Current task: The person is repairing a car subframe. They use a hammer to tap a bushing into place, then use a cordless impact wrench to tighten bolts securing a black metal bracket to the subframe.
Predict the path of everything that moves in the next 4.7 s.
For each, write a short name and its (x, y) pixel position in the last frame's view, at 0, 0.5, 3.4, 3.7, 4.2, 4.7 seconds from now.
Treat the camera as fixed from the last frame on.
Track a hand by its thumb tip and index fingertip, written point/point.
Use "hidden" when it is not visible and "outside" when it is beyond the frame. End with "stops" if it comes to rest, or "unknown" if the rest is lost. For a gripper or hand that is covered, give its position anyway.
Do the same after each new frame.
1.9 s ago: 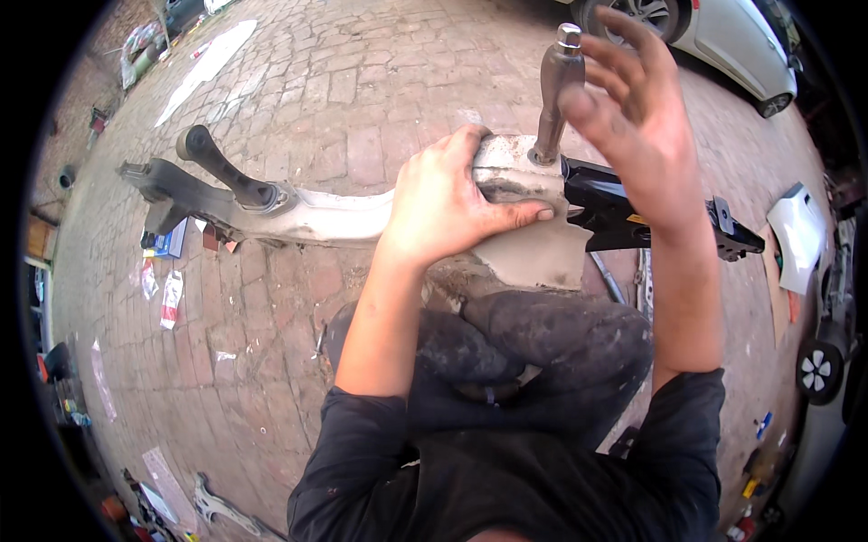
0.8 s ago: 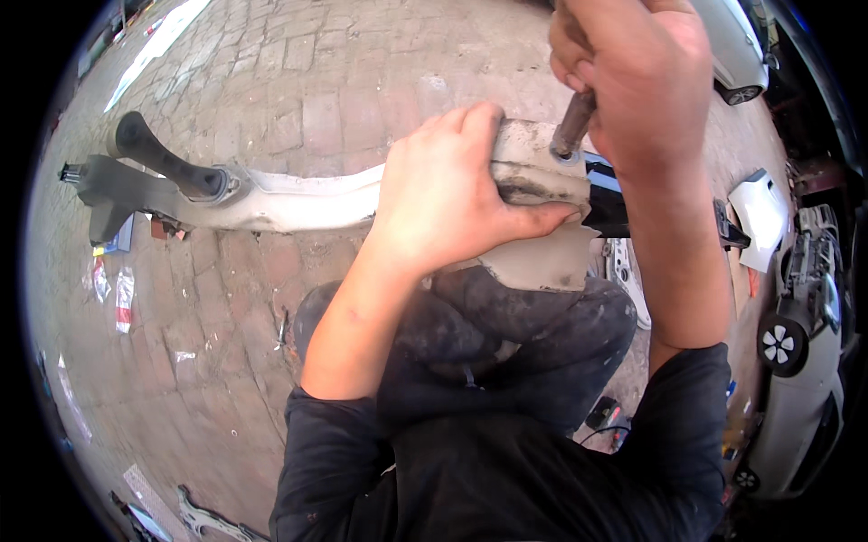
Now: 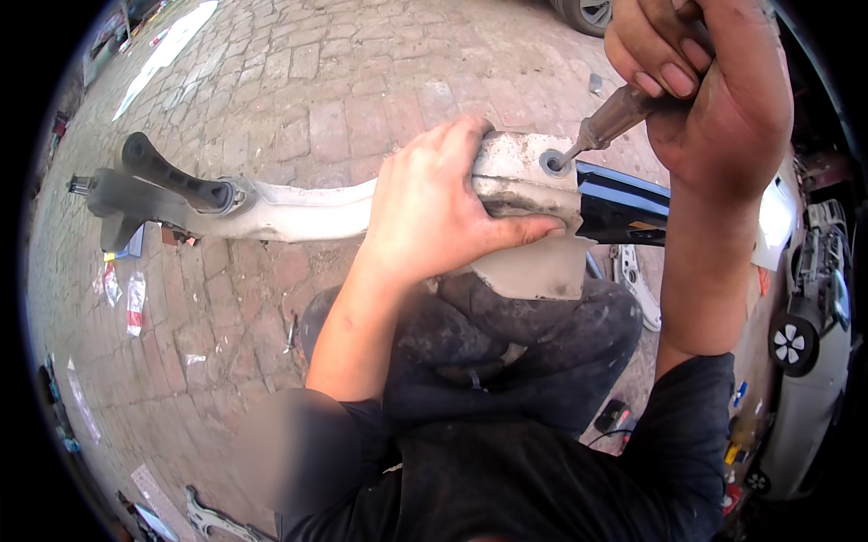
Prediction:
tapered metal alignment punch: (624, 111) (766, 251) (566, 292) hidden hidden hidden
long silver hex bolt: (292, 333) (292, 333) (292, 319) (225, 296) (530, 112) (536, 131)
black metal control arm: (627, 207) (627, 207) (687, 243) (703, 236) (713, 250) (714, 244)
grey metal car subframe: (364, 211) (364, 211) (355, 220) (394, 215) (436, 226) (445, 232)
left hand: (534, 224)/(483, 131) (532, 222)/(481, 125) (294, 335)/(285, 338) (234, 313)/(228, 309) (566, 86)/(540, 55) (584, 109)/(556, 89)

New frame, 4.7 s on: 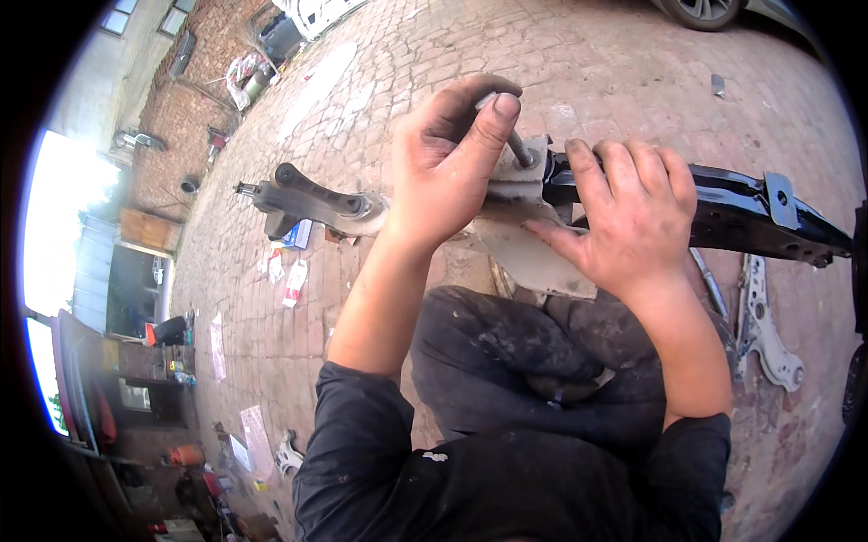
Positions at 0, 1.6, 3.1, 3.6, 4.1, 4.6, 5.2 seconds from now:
long silver hex bolt: (510, 133) (512, 121) (500, 109) (511, 112) (509, 110) (512, 115) (508, 107)
black metal control arm: (726, 210) (713, 192) (708, 190) stops
grey metal car subframe: (468, 224) (471, 213) (404, 209) stops
right hand: (538, 219)/(580, 147) (542, 201)/(580, 138) (543, 196)/(578, 127) (542, 194)/(577, 130) (543, 197)/(578, 133) (543, 198)/(578, 133) (544, 190)/(579, 129)

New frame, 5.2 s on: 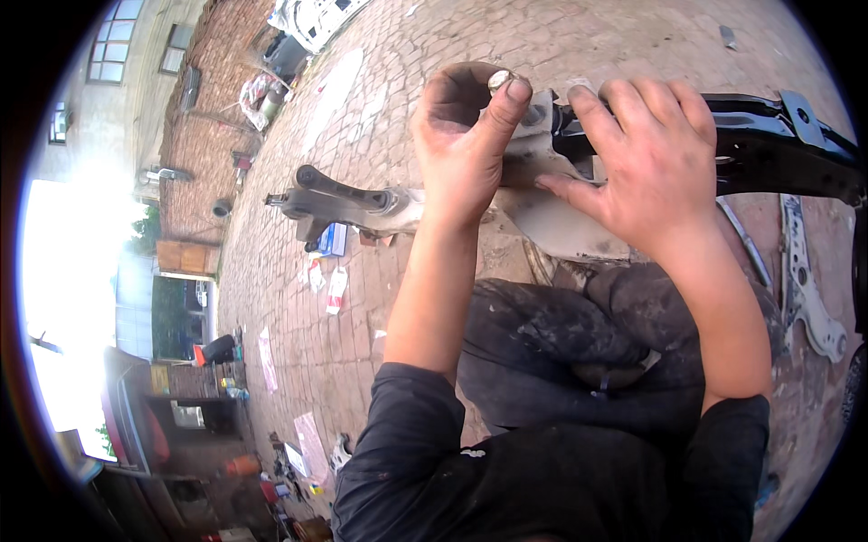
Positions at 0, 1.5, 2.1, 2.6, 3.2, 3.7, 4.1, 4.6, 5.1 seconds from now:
long silver hex bolt: (505, 88) (520, 107) (519, 96) hidden hidden hidden hidden hidden hidden
black metal control arm: (736, 145) (737, 148) (732, 137) (730, 143) (759, 138) (754, 146) (750, 140) (770, 152) (737, 137)
left hand: (521, 90)/(505, 68) (541, 111)/(513, 100) (545, 93)/(527, 86) (535, 101)/(497, 103) (526, 94)/(485, 89) (512, 99)/(476, 92) (501, 74)/(459, 103) (534, 68)/(473, 95) (508, 68)/(468, 88)
right hand: (560, 171)/(585, 99) (561, 174)/(584, 100) (558, 161)/(582, 89) (553, 169)/(572, 93) (619, 130)/(666, 60) (656, 114)/(652, 69) (649, 107)/(649, 63) (662, 139)/(660, 84) (660, 136)/(676, 84)

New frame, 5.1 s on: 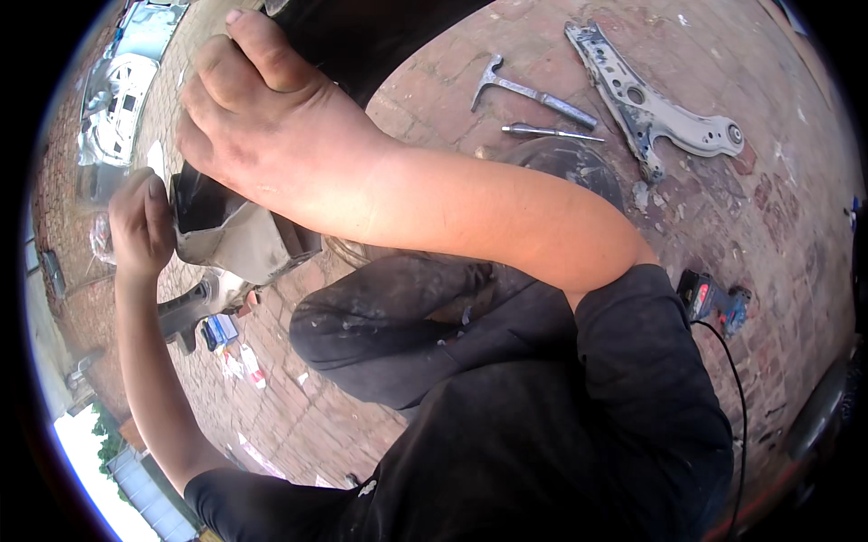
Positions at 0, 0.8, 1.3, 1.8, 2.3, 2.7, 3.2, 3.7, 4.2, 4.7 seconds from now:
black metal control arm: (346, 41) (330, 28) (382, 4) (356, 35) (357, 29) (364, 26) (366, 28) (365, 28) (380, 32) outside
left hand: (156, 175)/(154, 204) (145, 169)/(145, 189) (179, 152)/(180, 177) (196, 163)/(184, 208) (188, 181)/(179, 192) (183, 182)/(175, 194) (178, 171)/(184, 214) (179, 181)/(176, 189) (163, 162)/(167, 199) (152, 173)/(153, 197)
right hand: (248, 134)/(217, 87) (244, 119)/(229, 89) (268, 108)/(224, 68) (295, 142)/(226, 92) (287, 143)/(216, 96) (282, 146)/(217, 95) (284, 146)/(217, 95) (282, 156)/(212, 106) (256, 110)/(217, 83) (233, 146)/(215, 102)

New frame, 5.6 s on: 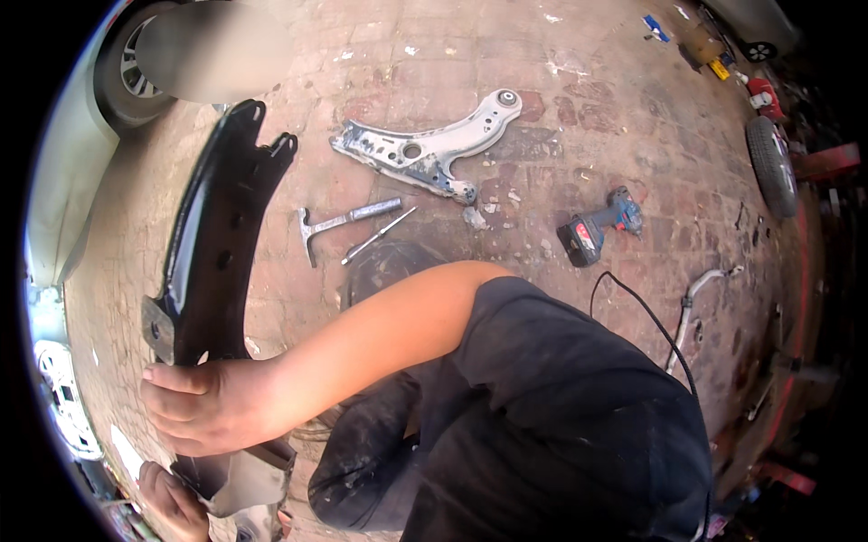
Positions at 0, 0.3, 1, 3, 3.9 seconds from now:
black metal control arm: (217, 244) (223, 245) (193, 298) (254, 352) (258, 375)
left hand: (161, 472)/(167, 481) (169, 470)/(165, 486) (182, 464)/(176, 465) (486, 456)/(485, 483) (479, 459)/(477, 487)
right hand: (194, 423)/(167, 408) (197, 422)/(164, 405) (216, 394)/(156, 385) (167, 326)/(116, 291) (162, 380)/(106, 366)

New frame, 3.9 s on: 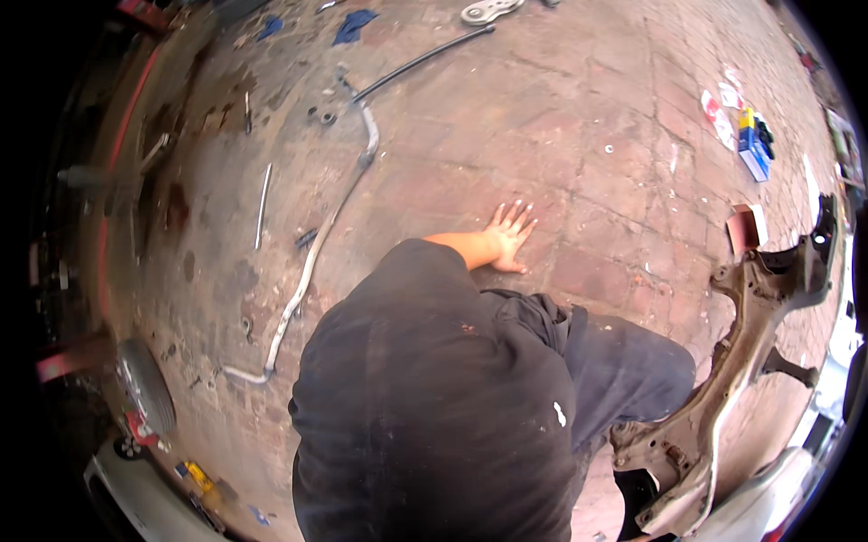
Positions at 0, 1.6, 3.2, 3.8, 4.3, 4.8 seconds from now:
dark deep socket: (306, 238) hidden (713, 523) (712, 523) (702, 522) (701, 522)
black metal control arm: (635, 491) (635, 539) outside outside stops
grey metal car subframe: (732, 369) (720, 407) (706, 454) (707, 452) (694, 456) (699, 453)
left hand: (521, 271)/(533, 219) (416, 201)/(429, 181) (708, 533)/(723, 529) (706, 535)/(709, 528) outside/(708, 541) outside/(709, 539)

